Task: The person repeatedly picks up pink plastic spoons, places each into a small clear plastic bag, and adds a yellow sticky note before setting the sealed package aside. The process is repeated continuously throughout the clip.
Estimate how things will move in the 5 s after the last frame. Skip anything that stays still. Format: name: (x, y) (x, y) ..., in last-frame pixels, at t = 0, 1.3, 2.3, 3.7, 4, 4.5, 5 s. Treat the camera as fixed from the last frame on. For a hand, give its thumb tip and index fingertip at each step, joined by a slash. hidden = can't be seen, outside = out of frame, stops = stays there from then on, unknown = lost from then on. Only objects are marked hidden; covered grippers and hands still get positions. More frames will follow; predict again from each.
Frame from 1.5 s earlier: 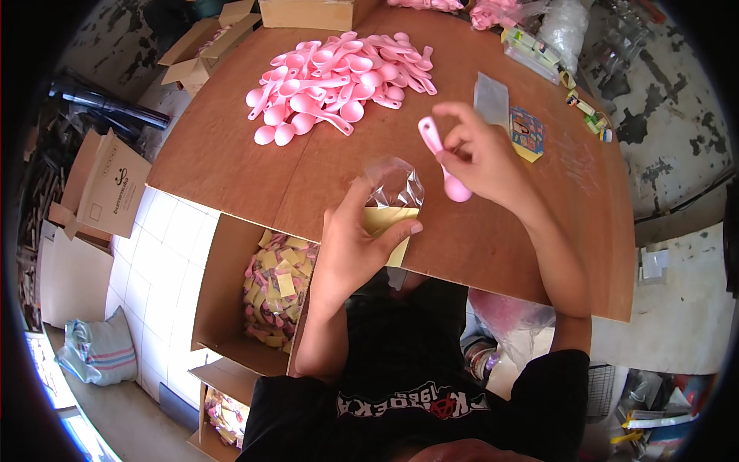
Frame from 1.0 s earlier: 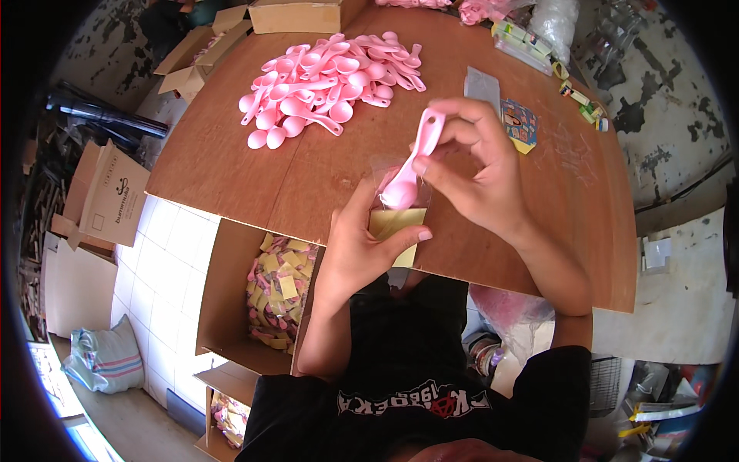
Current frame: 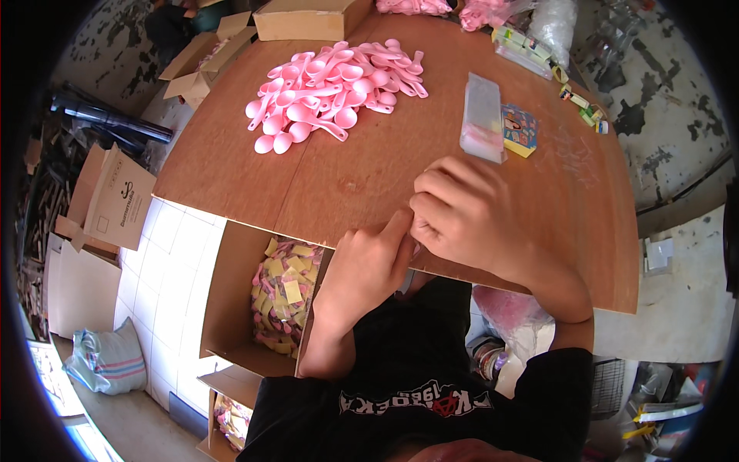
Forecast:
pink plastic spoon: hidden (485, 210) (427, 211) (430, 219) hidden hidden hidden
clear bag with yellow card: (411, 245) (464, 212) (427, 228) (428, 246) hidden hidden hidden
left hand: (407, 237)/(405, 228) (456, 254)/(402, 148) (421, 221)/(415, 176) (397, 219)/(410, 213) (407, 257)/(406, 225) (294, 303)/(287, 277) (403, 330)/(412, 312)
right hand: (430, 212)/(429, 205) (496, 167)/(488, 154) (447, 207)/(440, 196) (464, 228)/(455, 224) (442, 247)/(444, 221) (497, 243)/(492, 217) (488, 123)/(486, 122)

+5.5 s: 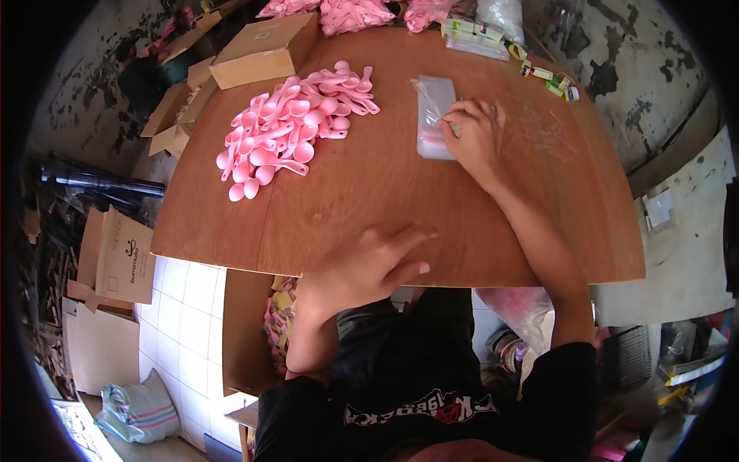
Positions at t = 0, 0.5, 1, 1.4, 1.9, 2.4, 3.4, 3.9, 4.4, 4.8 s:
small clear plastic bag: hidden hidden hidden (405, 100) (376, 173) (378, 188) (387, 184) (376, 213) (297, 217) (299, 225)
yellow paper card: hidden hidden hidden hidden (480, 118) (461, 96) (380, 195) (372, 224) (312, 235) (317, 244)
left hand: (423, 271)/(433, 239) (425, 256)/(425, 219) (417, 157)/(421, 127) (413, 139)/(419, 104) (375, 147)/(371, 122) (389, 169)/(373, 131) (408, 190)/(392, 149) (405, 220)/(374, 170) (328, 213)/(294, 187) (326, 220)/(289, 194)
right hand: (446, 123)/(449, 122) (449, 129)/(452, 129) (449, 131)/(450, 133) (435, 140)/(438, 140) (487, 135)/(478, 119) (504, 83)/(498, 76) (411, 192)/(401, 182) (402, 216)/(390, 209) (355, 142)/(356, 125) (352, 146)/(358, 139)

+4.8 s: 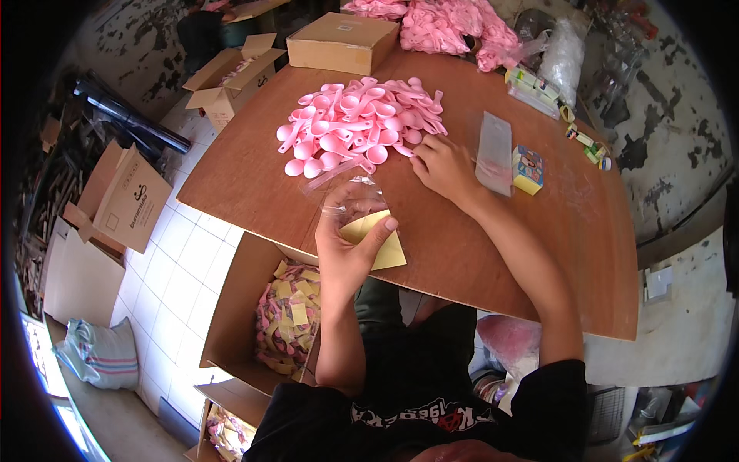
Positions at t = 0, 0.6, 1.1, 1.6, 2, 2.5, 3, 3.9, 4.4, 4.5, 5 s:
small clear plastic bag: (364, 217) (397, 221) (429, 241) (447, 265) (454, 264) (460, 272) (443, 252) (439, 269) (429, 260) (431, 259) (429, 276)
yellow paper card: (376, 240) (403, 247) (429, 264) (437, 292) (443, 281) (438, 300) (437, 283) (431, 291) (426, 284) stops
pink plastic spoon: (405, 150) (472, 137) (447, 201) (457, 252) (457, 270) (459, 277) (444, 258) (432, 261) (426, 253) stops
left hand: (393, 219)/(361, 185) (425, 229)/(401, 191) (454, 249)/(439, 214) (463, 274)/(446, 212) (455, 288)/(459, 235) (462, 300)/(468, 239) (461, 277)/(435, 201) (423, 254)/(425, 237) (416, 245)/(423, 229) stops
right hand: (414, 159)/(420, 154) (502, 114)/(496, 105) (460, 166)/(455, 153) (458, 218)/(460, 208) (476, 235)/(473, 228) (625, 182)/(619, 177) (508, 224)/(502, 203) (452, 242)/(446, 234) (452, 241)/(446, 230) (453, 240)/(447, 230) (461, 250)/(455, 238)

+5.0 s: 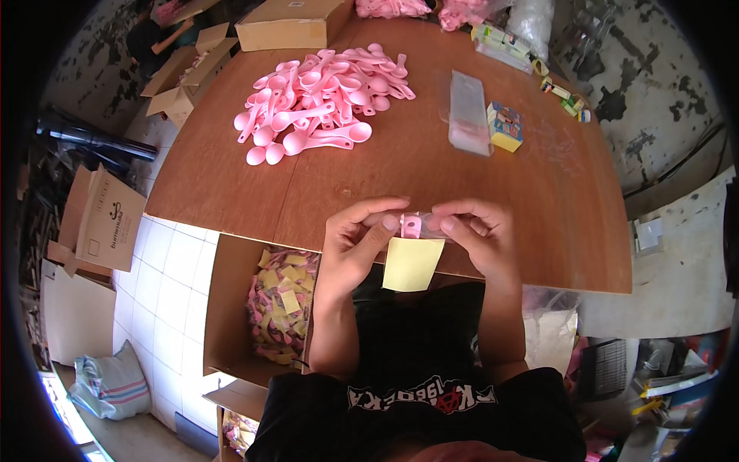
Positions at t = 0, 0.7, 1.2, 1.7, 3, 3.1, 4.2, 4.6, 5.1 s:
small clear plastic bag: (412, 252) (408, 253) (349, 329) hidden hidden hidden hidden hidden hidden
yellow paper card: (411, 263) (406, 264) (345, 334) hidden hidden hidden hidden hidden hidden
pink plastic spoon: (410, 230) (408, 225) (353, 316) hidden hidden hidden hidden hidden hidden
small clear plastic bag: hidden hidden hidden hidden (422, 182) (420, 184) (434, 198) (434, 213) (420, 239)
yellow paper card: (505, 121) (505, 121) (505, 121) (505, 121) (511, 119) (510, 119) (429, 213) (431, 225) (419, 246)
left hand: (389, 219)/(404, 202) (377, 216)/(397, 215) (341, 324)/(350, 305) (380, 330)/(387, 298) (415, 170)/(412, 151) (413, 170)/(410, 151) (433, 197)/(436, 176) (436, 206)/(440, 184) (433, 219)/(440, 192)
right hand: (443, 220)/(435, 208) (445, 232)/(434, 224) (479, 323)/(467, 291) (468, 155)/(467, 133) (530, 137)/(530, 129) (534, 137)/(534, 129) (459, 201)/(453, 188) (457, 220)/(447, 199) (446, 224)/(434, 210)

